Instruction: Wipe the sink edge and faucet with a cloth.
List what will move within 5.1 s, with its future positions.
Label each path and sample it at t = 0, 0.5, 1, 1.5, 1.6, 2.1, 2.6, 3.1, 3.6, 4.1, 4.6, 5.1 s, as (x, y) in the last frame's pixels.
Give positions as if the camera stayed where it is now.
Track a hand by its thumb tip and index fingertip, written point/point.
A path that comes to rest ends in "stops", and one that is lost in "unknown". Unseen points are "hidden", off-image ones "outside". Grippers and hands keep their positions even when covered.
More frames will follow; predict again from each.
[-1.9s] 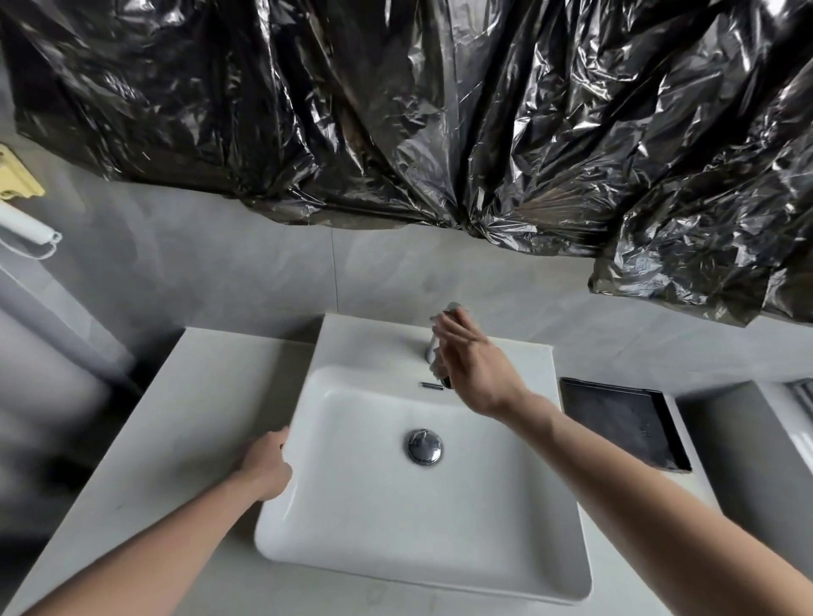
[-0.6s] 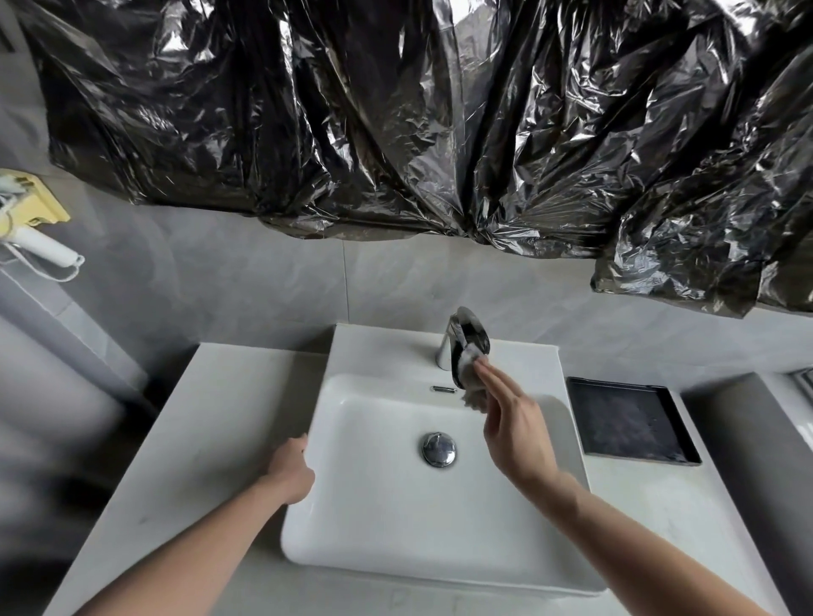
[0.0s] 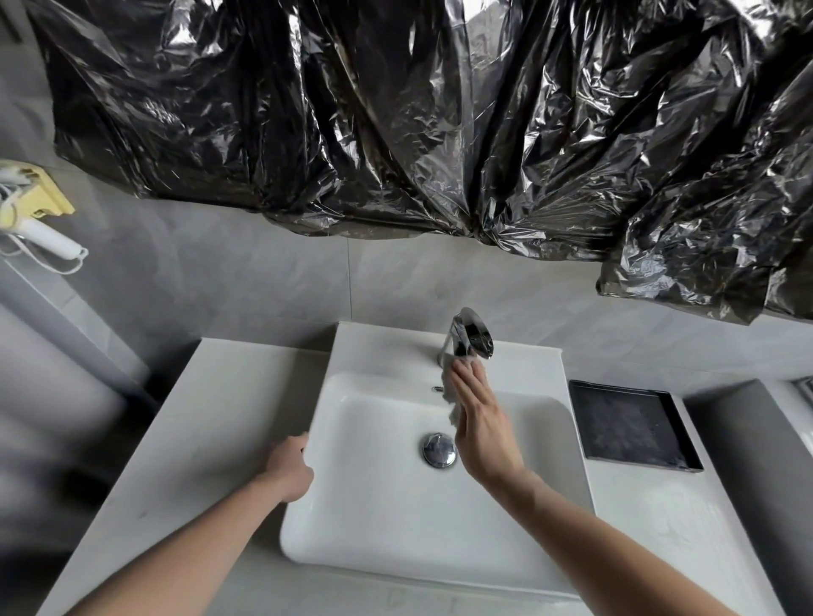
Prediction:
small grey cloth: (451, 385) (454, 402) (442, 374) (415, 354) (409, 326) (357, 344) (400, 345) (459, 387) (506, 386) (555, 385) (585, 482) (597, 566)
right hand: (467, 407)/(453, 363) (473, 391)/(460, 398) (470, 367)/(451, 361) (425, 341)/(416, 333) (411, 325)/(407, 323) (358, 368)/(361, 336) (415, 376)/(413, 341) (493, 417)/(461, 378) (502, 385)/(496, 363) (568, 404)/(561, 380) (592, 511)/(589, 479) outside/(600, 559)

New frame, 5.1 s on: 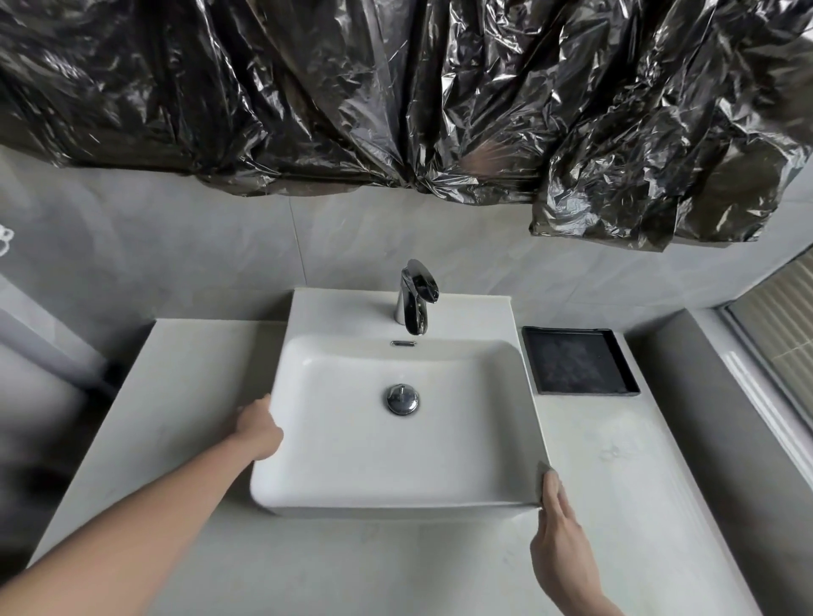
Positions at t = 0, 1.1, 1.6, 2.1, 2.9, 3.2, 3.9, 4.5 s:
small grey cloth: (542, 475) (477, 508) (488, 488) (330, 529) (312, 512) (264, 494) (291, 378) (339, 448)
left hand: (266, 426)/(275, 404) (258, 487)/(242, 504) (249, 501)/(254, 492) (233, 514)/(237, 509) (286, 509)/(309, 498) (240, 500)/(256, 470) (277, 371)/(279, 378) (333, 418)/(345, 424)
right hand: (552, 523)/(545, 469) (489, 517)/(480, 493) (472, 504)/(483, 486) (342, 518)/(332, 501) (336, 510)/(346, 481) (374, 519)/(371, 489) (375, 526)/(371, 495) (341, 482)/(373, 409)

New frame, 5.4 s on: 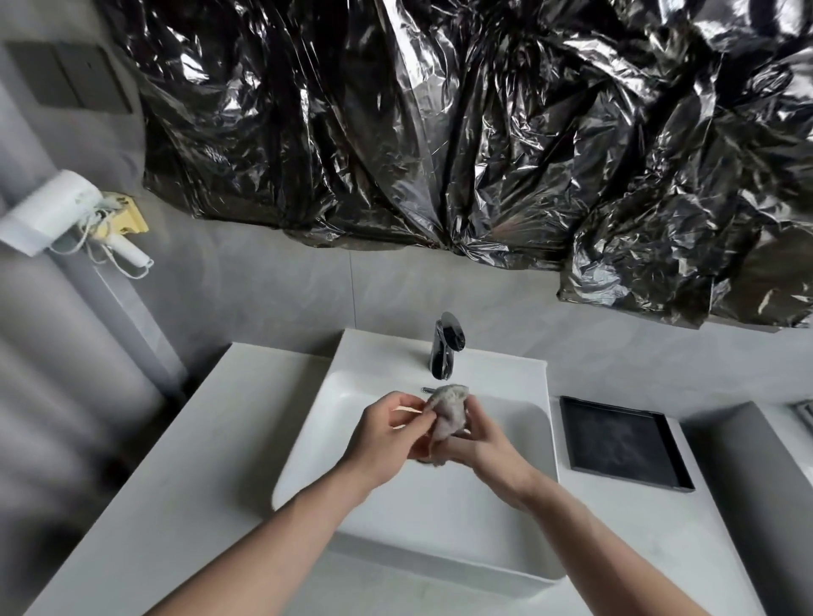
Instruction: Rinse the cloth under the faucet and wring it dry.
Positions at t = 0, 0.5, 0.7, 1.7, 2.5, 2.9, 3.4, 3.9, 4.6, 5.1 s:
small grey cloth: (446, 413) (452, 406) (445, 400) (466, 407) (432, 392) (439, 393) (432, 406) (438, 419) (433, 389) (434, 390)
left hand: (430, 412)/(429, 415) (426, 412)/(462, 379) (429, 404)/(446, 389) (450, 322)/(456, 334) (424, 395)/(431, 381) (433, 381)/(429, 384) (410, 415)/(442, 382) (424, 429)/(421, 431) (409, 407)/(425, 376) (428, 389)/(411, 392)
right hand: (436, 455)/(436, 420) (438, 446)/(450, 424) (440, 434)/(448, 423) (455, 427)/(451, 421) (434, 412)/(432, 407) (432, 409)/(438, 406) (428, 438)/(430, 423) (453, 415)/(443, 417) (432, 402)/(435, 403) (433, 407)/(437, 408)

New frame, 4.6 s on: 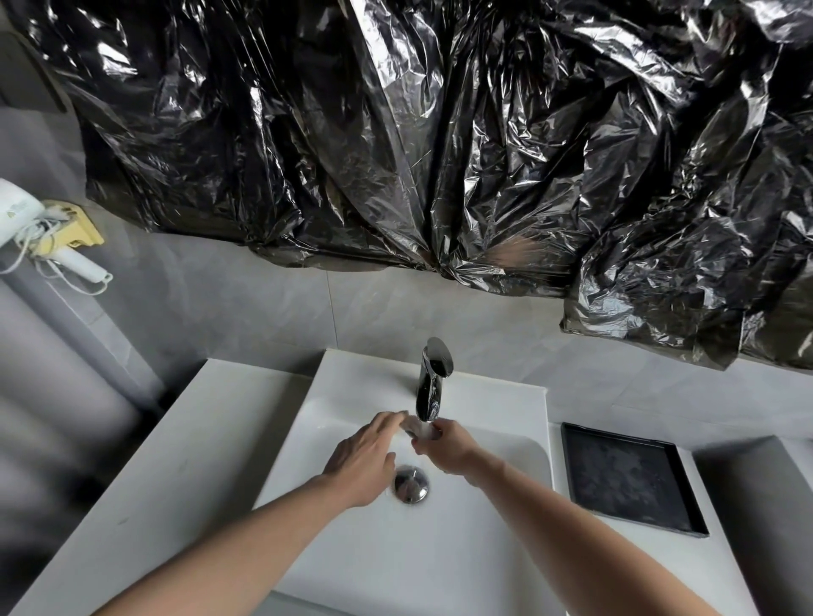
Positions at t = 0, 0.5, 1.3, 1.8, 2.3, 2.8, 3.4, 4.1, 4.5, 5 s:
small grey cloth: (418, 429) (418, 433) (422, 465) (426, 455) (423, 450) (418, 425) (424, 434) (462, 453) hidden hidden
left hand: (389, 452)/(408, 415) (411, 431)/(391, 437) (400, 469)/(398, 465) (419, 469)/(412, 460) (415, 428)/(396, 451) (401, 400)/(421, 370) (401, 414)/(442, 365) (415, 468)/(472, 424) (417, 444)/(437, 428) (400, 474)/(402, 472)
right hand: (416, 444)/(420, 446) (417, 451)/(421, 454) (426, 489)/(412, 495) (426, 461)/(430, 449) (413, 466)/(419, 455) (416, 434)/(425, 451) (419, 430)/(424, 450) (448, 482)/(452, 465) (435, 494)/(446, 483) (446, 472)/(432, 470)

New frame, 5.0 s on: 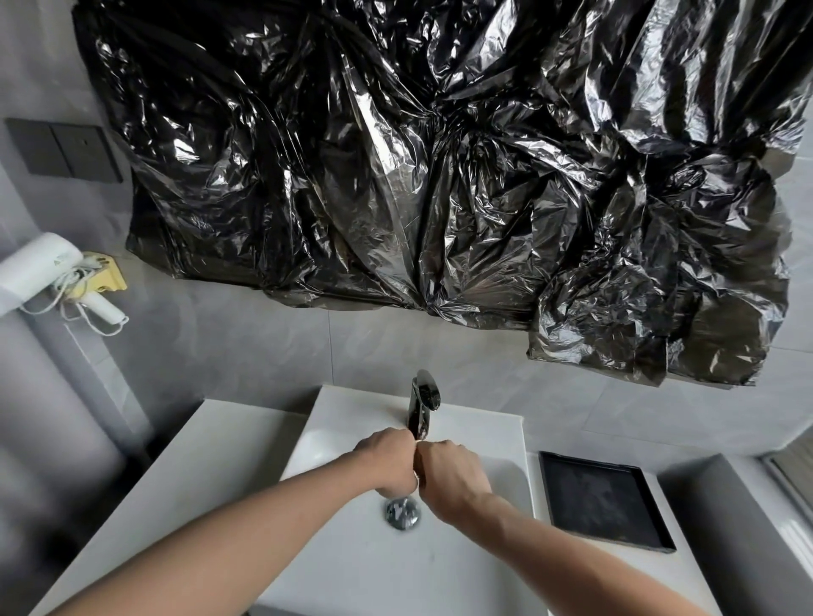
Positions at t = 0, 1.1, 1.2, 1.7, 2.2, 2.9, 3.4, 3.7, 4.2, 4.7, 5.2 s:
small grey cloth: hidden hidden hidden hidden (445, 524) (442, 575) (446, 598) outside outside outside outside
left hand: (398, 476)/(400, 474) (422, 482)/(419, 477) (427, 495)/(426, 485) (448, 528)/(438, 488) (456, 544)/(440, 545) (391, 565)/(411, 543) (419, 596)/(417, 589) outside/(417, 613) outside outside outside
right hand: (437, 474)/(425, 474) (452, 461)/(442, 461) (443, 462)/(442, 460) (454, 477)/(459, 481) (449, 525)/(445, 522) (488, 550)/(466, 575) (485, 599)/(478, 599) (490, 610)/(488, 610) outside outside outside

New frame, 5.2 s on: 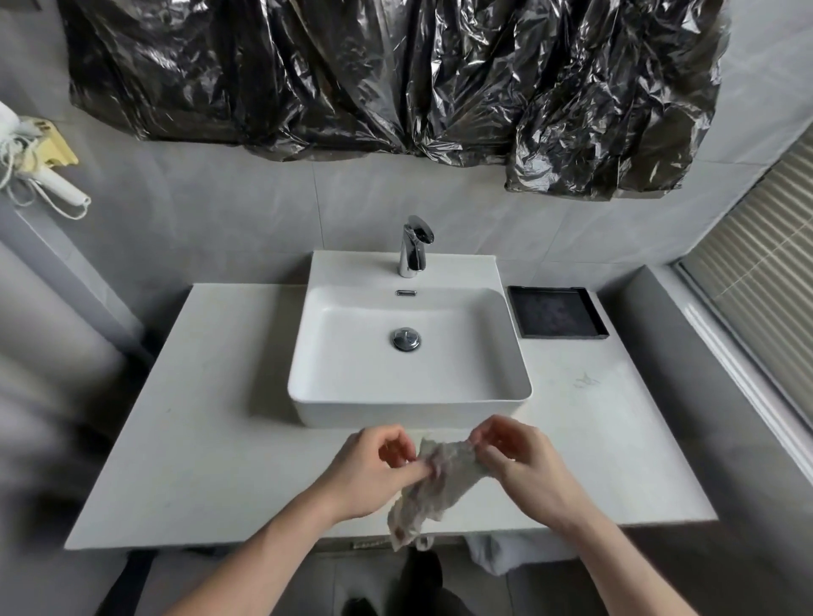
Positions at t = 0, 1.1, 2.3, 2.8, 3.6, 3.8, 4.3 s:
small grey cloth: (434, 483) (545, 411) (537, 469) (517, 466) (571, 447) (611, 401) (584, 352)
left hand: (433, 465)/(413, 463) (487, 423)/(498, 419) (515, 501)/(518, 477) (495, 489)/(503, 468) (544, 422)/(548, 401) (594, 388)/(584, 362) (578, 338)/(570, 340)
right hand: (486, 454)/(474, 454) (599, 417)/(602, 414) (568, 456)/(565, 445) (526, 450)/(524, 448) (577, 438)/(574, 434) (611, 386)/(603, 387) (606, 355)/(598, 344)

